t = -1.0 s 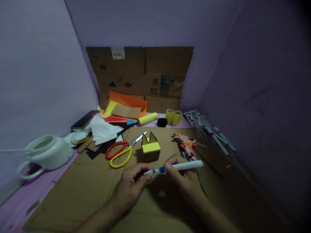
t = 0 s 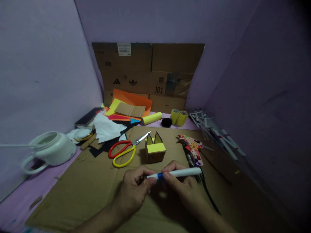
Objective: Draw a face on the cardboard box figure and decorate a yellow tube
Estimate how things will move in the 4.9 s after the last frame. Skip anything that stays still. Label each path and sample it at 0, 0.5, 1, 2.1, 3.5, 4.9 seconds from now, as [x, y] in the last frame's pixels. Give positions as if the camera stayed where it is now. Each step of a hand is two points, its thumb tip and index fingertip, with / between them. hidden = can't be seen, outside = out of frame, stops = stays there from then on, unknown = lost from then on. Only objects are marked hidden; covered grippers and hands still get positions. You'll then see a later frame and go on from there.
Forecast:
white marker with blue tip: [179, 173] [212, 160] [188, 153] [194, 170] [191, 174] [192, 172]
white marker cap: [152, 177] [143, 168] [142, 171] stops
left hand: [155, 177]/[157, 181] [142, 168]/[139, 168] [154, 156]/[150, 136] [160, 159]/[157, 145] stops
right hand: [162, 173]/[163, 178] [195, 147]/[191, 148] [173, 156]/[182, 140] [174, 161]/[173, 161] [171, 162]/[172, 167] [171, 161]/[173, 166]

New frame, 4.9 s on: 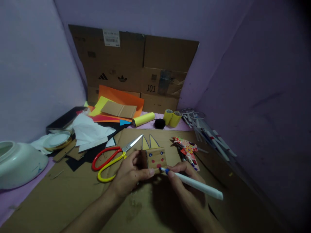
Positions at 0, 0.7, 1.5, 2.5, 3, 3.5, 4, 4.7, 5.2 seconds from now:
white marker with blue tip: [192, 184] [195, 184] [193, 183] [191, 185] [200, 179] [201, 185] [196, 171] [198, 170] [191, 172]
white marker cap: [135, 185] [135, 185] [135, 185] [135, 185] [135, 185] [135, 185] [135, 185] [138, 184] [147, 181]
left hand: [158, 171]/[151, 152] [157, 170]/[151, 151] [157, 171]/[150, 152] [157, 171]/[151, 151] [155, 170]/[149, 151] [153, 167]/[146, 144] [144, 172]/[138, 146] [137, 189]/[143, 182] [143, 182]/[145, 185]
right hand: [168, 171]/[170, 177] [171, 169]/[172, 176] [170, 171]/[171, 176] [167, 172]/[168, 178] [177, 164]/[177, 171] [180, 165]/[177, 158] [181, 156]/[179, 150] [177, 167]/[171, 173] [172, 171]/[170, 176]

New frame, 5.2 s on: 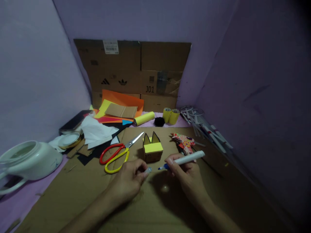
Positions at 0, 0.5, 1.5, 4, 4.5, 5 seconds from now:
left hand: [145, 173]/[147, 175] [143, 178]/[146, 177] [153, 172]/[150, 174] unknown
right hand: [167, 159]/[167, 165] [171, 154]/[171, 159] [164, 163]/[165, 168] [249, 175]/[221, 151] [228, 169]/[219, 172] [229, 182]/[217, 173]

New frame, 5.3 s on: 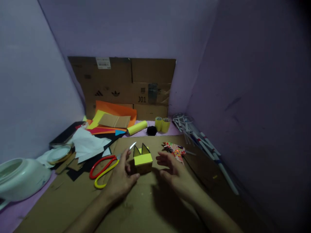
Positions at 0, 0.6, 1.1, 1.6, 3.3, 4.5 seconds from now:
cardboard box figure with yellow ears: [143, 161] [145, 168] [145, 167] [157, 161] [154, 107] [151, 119]
left hand: [137, 172]/[130, 148] [144, 177]/[146, 158] [139, 182]/[144, 158] [141, 180]/[139, 156] unknown
right hand: [161, 174]/[158, 155] [157, 179]/[152, 159] [154, 180]/[153, 156] [159, 175]/[161, 147] [154, 107]/[156, 107] [165, 126]/[163, 119]

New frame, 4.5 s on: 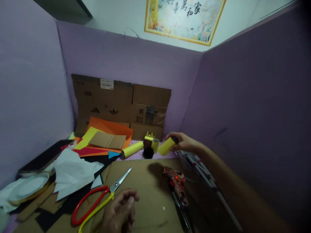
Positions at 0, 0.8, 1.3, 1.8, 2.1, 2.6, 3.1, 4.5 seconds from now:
short yellow tube: [167, 146] [148, 213] [149, 219] [150, 223] [149, 223] [146, 232] [149, 222] [149, 219]
left hand: [134, 195]/[136, 194] [149, 224]/[146, 206] [154, 226]/[148, 219] [140, 225]/[145, 209] [143, 227]/[146, 209] [148, 226]/[158, 226] [153, 231]/[149, 229] outside/[149, 232]
right hand: [166, 150]/[163, 143] [147, 213]/[146, 199] [146, 217]/[145, 204] outside/[142, 213] outside/[142, 213] outside/[142, 204] [145, 225]/[146, 206] [150, 206]/[148, 202]

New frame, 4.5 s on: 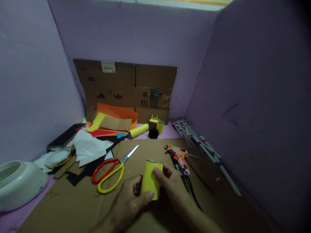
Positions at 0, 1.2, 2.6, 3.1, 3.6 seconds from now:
short yellow tube: [152, 180] [153, 175] [168, 128] [167, 129] hidden
short yellow tube: [160, 127] [160, 127] [160, 127] [160, 127] [158, 134]
left hand: [156, 190]/[152, 189] [152, 187]/[152, 174] unknown
right hand: [152, 169]/[151, 168] [151, 172]/[151, 155] [167, 123]/[167, 120] [164, 120]/[163, 116] [162, 128]/[162, 129]

